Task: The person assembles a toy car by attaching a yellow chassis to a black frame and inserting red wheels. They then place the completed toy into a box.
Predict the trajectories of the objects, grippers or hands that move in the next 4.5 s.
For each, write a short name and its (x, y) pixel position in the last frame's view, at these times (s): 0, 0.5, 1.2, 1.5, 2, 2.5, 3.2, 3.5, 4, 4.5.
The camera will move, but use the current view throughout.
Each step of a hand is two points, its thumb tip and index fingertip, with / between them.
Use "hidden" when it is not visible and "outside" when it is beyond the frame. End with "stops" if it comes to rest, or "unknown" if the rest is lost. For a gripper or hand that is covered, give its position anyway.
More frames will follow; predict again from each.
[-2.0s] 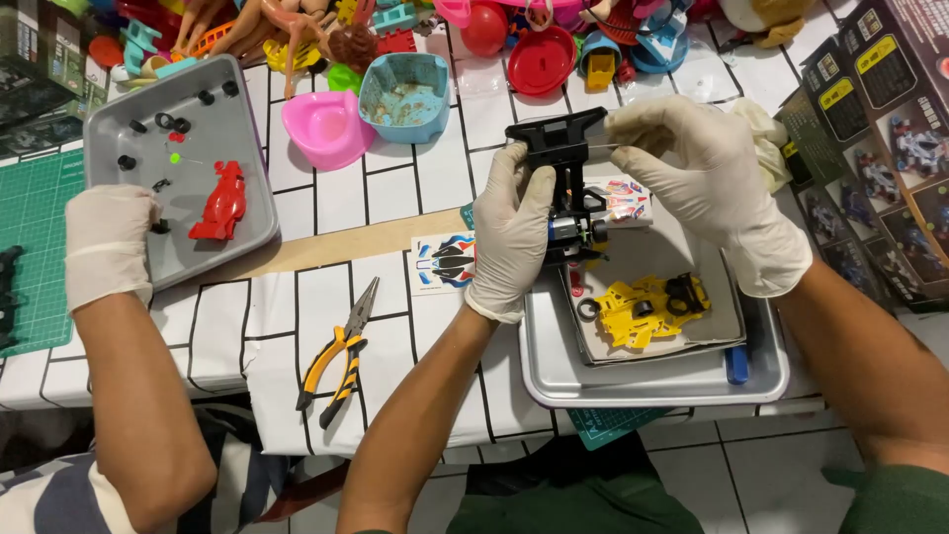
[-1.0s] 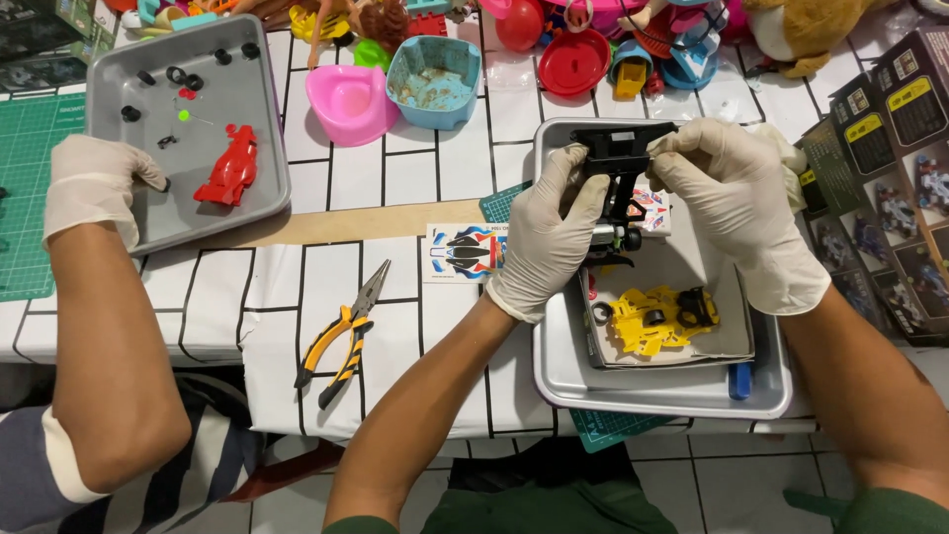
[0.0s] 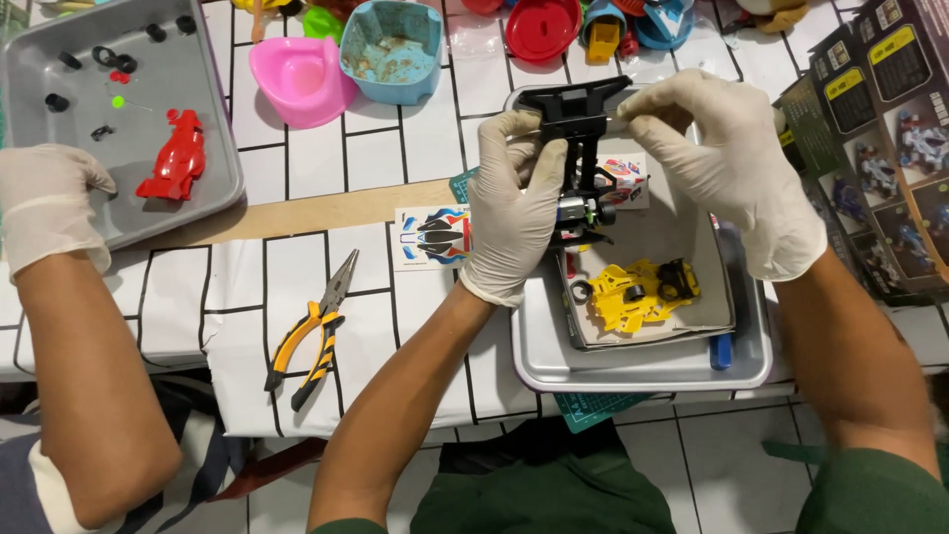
black toy car frame: (578, 160) (558, 151) (574, 160) (584, 165) (588, 168) (589, 167) (566, 158) (552, 156) (546, 141) (618, 135)
small black wheel hub: hidden hidden (631, 114) (627, 136) (627, 134) (630, 137) (602, 123) (578, 105) (537, 76) (556, 107)
left hand: (559, 145)/(536, 123) (533, 132)/(513, 116) (552, 143)/(532, 123) (565, 150)/(548, 129) (565, 151)/(548, 131) (566, 152)/(548, 130) (546, 140)/(526, 115) (527, 134)/(512, 114) (512, 123)/(485, 95) (573, 164)/(530, 57)
right hand: (625, 124)/(624, 110) (633, 300)/(646, 280) (626, 136)/(639, 99) (626, 157)/(642, 116) (623, 151)/(641, 115) (624, 150)/(643, 118) (648, 170)/(674, 119) (653, 284)/(648, 280) (676, 224)/(663, 214) (726, 102)/(705, 107)

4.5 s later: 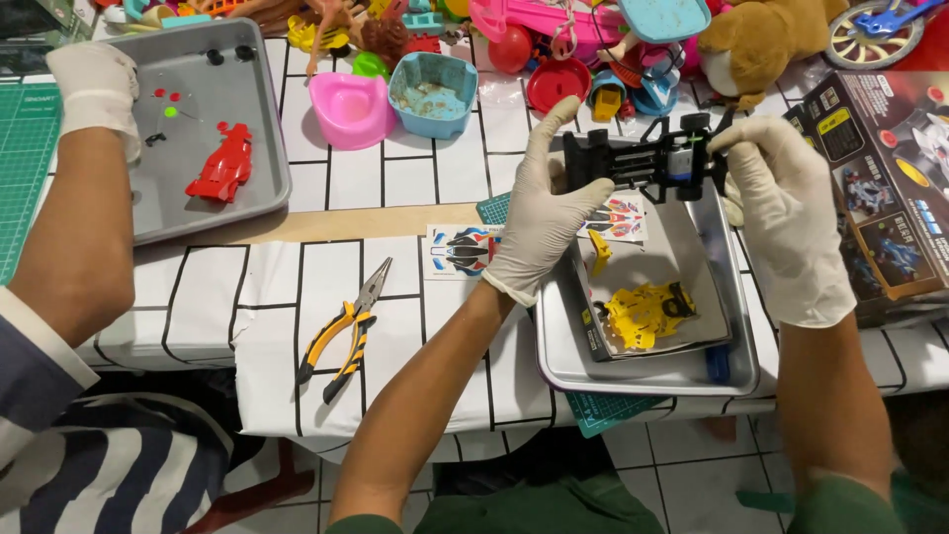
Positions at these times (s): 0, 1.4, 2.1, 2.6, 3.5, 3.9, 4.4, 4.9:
black toy car frame: (647, 163) (592, 135) (590, 133) (591, 139) (564, 128) (575, 127) (593, 138) (604, 146)
small black wheel hub: (598, 138) (557, 186) (555, 185) (558, 186) (542, 182) (548, 183) (557, 190) (568, 195)
small black wheel hub: hidden (640, 161) (621, 184) (619, 186) (602, 169) (612, 171) (625, 185) hidden
black rubber tire: (601, 310) (601, 310) (601, 310) (601, 310) (637, 236) (656, 196) (636, 183) (632, 196)
left hand: (610, 183)/(578, 99) (605, 174)/(597, 147) (601, 171)/(595, 142) (602, 172)/(594, 140) (581, 164)/(532, 135) (588, 166)/(539, 137) (602, 177)/(557, 142) (620, 181)/(603, 155)
right hand: (734, 140)/(714, 147) (645, 171)/(638, 148) (627, 190)/(623, 167) (621, 190)/(620, 170) (618, 288)/(605, 290) (660, 207)/(654, 179) (633, 197)/(641, 160) (631, 199)/(636, 174)

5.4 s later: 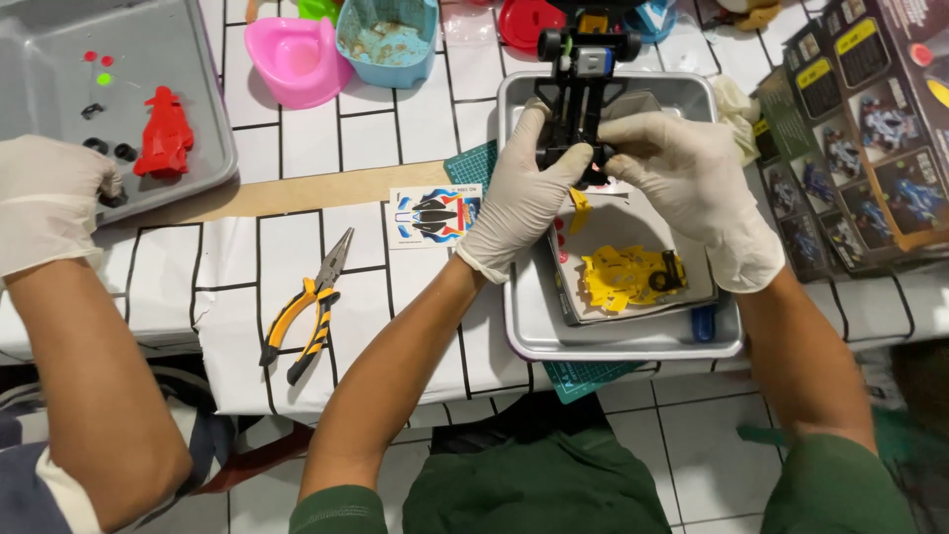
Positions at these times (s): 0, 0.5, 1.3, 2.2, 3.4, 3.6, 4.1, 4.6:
black toy car frame: (581, 96) (547, 76) (589, 65) (579, 161) (572, 186) (573, 187) (575, 192) (572, 179)
small black wheel hub: (541, 157) (569, 149) (614, 136) (622, 113) hidden hidden hidden hidden
black rubber tire: (605, 154) (591, 123) (658, 54) (537, 117) (529, 147) stops
black rubber tire: (660, 279) (661, 231) (663, 111) (643, 106) (611, 139) (609, 141) (607, 144) (607, 136)
left hand: (585, 141)/(582, 120) (568, 123)/(533, 79) (586, 156)/(591, 104) (567, 120)/(565, 111) (593, 128)/(565, 119) (591, 131)/(565, 123) (599, 127)/(574, 123) (576, 129)/(569, 118)
right hand: (606, 165)/(604, 134) (650, 290)/(657, 265) (691, 100)/(658, 98) (645, 125)/(650, 84) (601, 148)/(611, 114) (600, 151)/(612, 119) (598, 152)/(605, 129) (618, 141)/(643, 96)

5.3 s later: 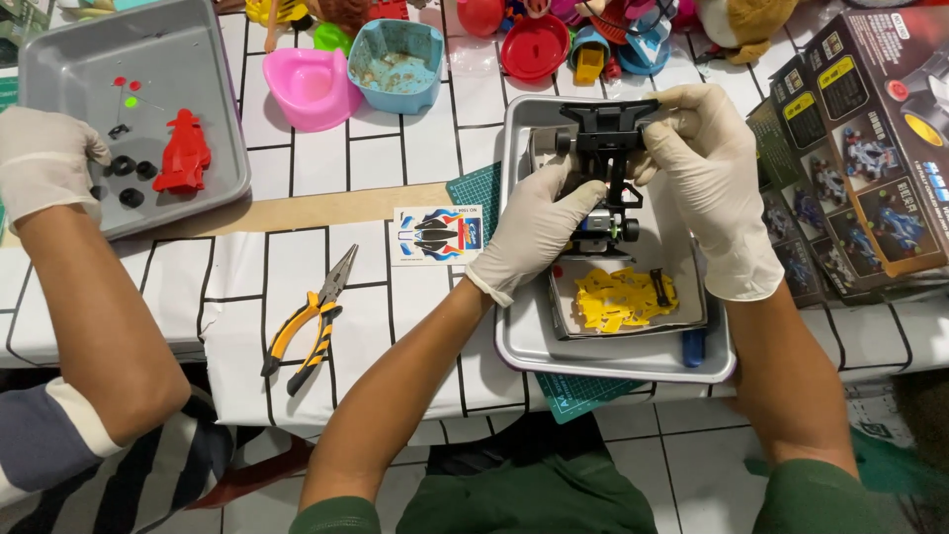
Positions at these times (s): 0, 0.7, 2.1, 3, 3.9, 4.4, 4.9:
black toy car frame: (607, 178) (598, 168) (584, 149) (571, 152) (581, 149) (582, 150) (589, 157)
black rubber tire: (648, 136) (637, 142) (626, 133) (622, 145) (619, 163) (624, 171) (626, 176)
left hand: (602, 181)/(608, 170) (589, 176)/(570, 110) (572, 148)/(561, 98) (596, 172)/(535, 65) (588, 174)/(539, 88) (593, 180)/(537, 91) (604, 189)/(552, 101)
right hand: (645, 125)/(657, 106) (640, 133)/(646, 112) (626, 124)/(610, 114) (629, 121)/(609, 113) (617, 181)/(638, 139) (603, 190)/(638, 156) (612, 203)/(654, 164)

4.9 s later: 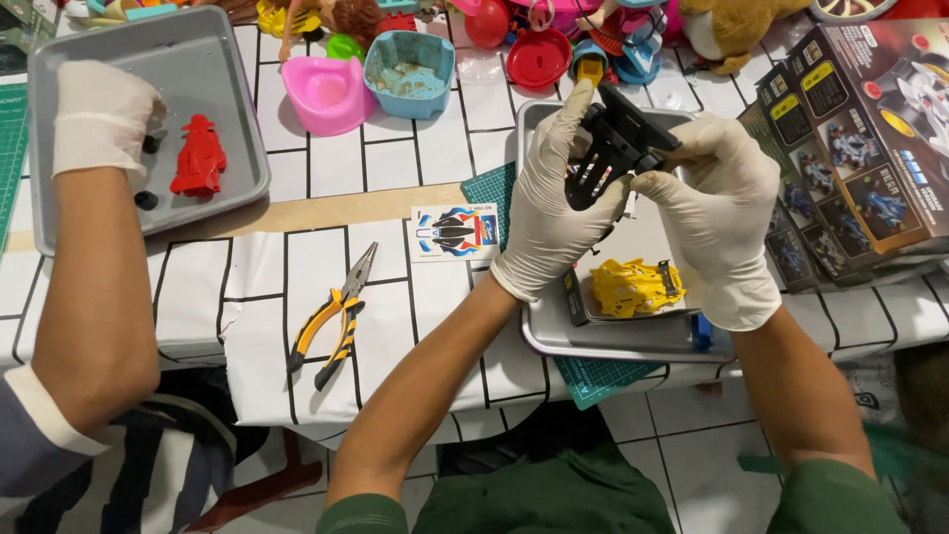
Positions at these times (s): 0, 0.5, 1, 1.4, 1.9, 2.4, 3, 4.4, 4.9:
black toy car frame: (612, 145) (632, 150) (644, 158) (622, 169) (615, 171) (597, 155) (580, 146) (592, 165) (595, 163)
black rubber tire: hidden hidden hidden (598, 131) (592, 131) (568, 117) (542, 115) (565, 133) (567, 132)
black rubber tire: (648, 162) hidden hidden hidden (656, 147) (635, 123) (607, 104) hidden hidden
small black plastic clip: (669, 279) (669, 279) (669, 279) (669, 279) (669, 279) (669, 279) (669, 279) (598, 161) (602, 161)
left hand: (624, 177)/(581, 93) (643, 181)/(574, 76) (643, 191)/(621, 115) (606, 163)/(606, 132) (601, 160)/(585, 107) (581, 151)/(551, 91) (566, 152)/(536, 94) (573, 154)/(555, 106) (580, 153)/(564, 108)
right hand: (636, 187)/(673, 150) (644, 185)/(656, 70) (632, 168)/(682, 70) (655, 148)/(660, 88) (652, 151)/(656, 111) (616, 213)/(618, 136) (659, 257)/(657, 249) (621, 161)/(607, 153) (619, 152)/(622, 140)

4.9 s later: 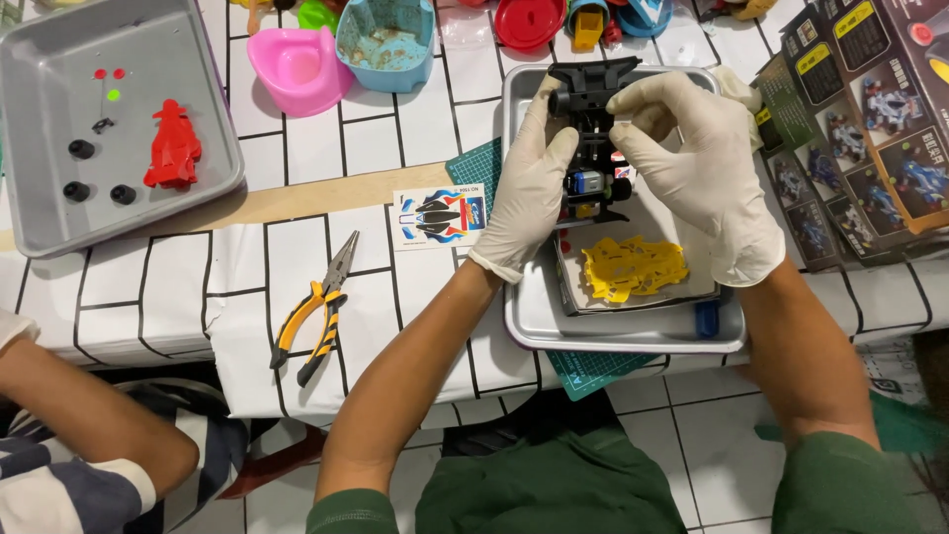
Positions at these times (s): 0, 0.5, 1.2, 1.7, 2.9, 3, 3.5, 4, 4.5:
black toy car frame: (590, 138) (594, 134) (603, 141) (529, 106) (516, 107) (522, 109) (531, 124) (542, 120) (544, 112)
yellow toy car body: (633, 267) (633, 267) (633, 267) (633, 267) (675, 149) (686, 127) (564, 99) (582, 100) (575, 104)
black rubber tire: (558, 104) (559, 100) (564, 107) (477, 83) (468, 81) (476, 84) (503, 93) (530, 101) (537, 102)
black rubber tire: hidden (630, 94) (643, 97) (542, 45) (525, 49) (533, 48) hidden hidden hidden
small black plastic clip: (595, 138) (600, 134) (610, 140) (533, 100) (512, 105) (516, 108) hidden hidden hidden
left hand: (572, 128)/(554, 75) (576, 128)/(565, 77) (599, 135)/(598, 94) (518, 100)/(497, 61) (495, 85)/(500, 57) (490, 85)/(495, 53) (517, 98)/(520, 63) (546, 118)/(532, 65) (573, 131)/(550, 69)
right hand: (615, 126)/(618, 112) (620, 131)/(650, 108) (619, 131)/(665, 103) (610, 241)/(602, 241) (710, 187)/(707, 158) (694, 173)/(732, 131) (573, 158)/(604, 98) (576, 165)/(607, 94) (567, 159)/(598, 106)

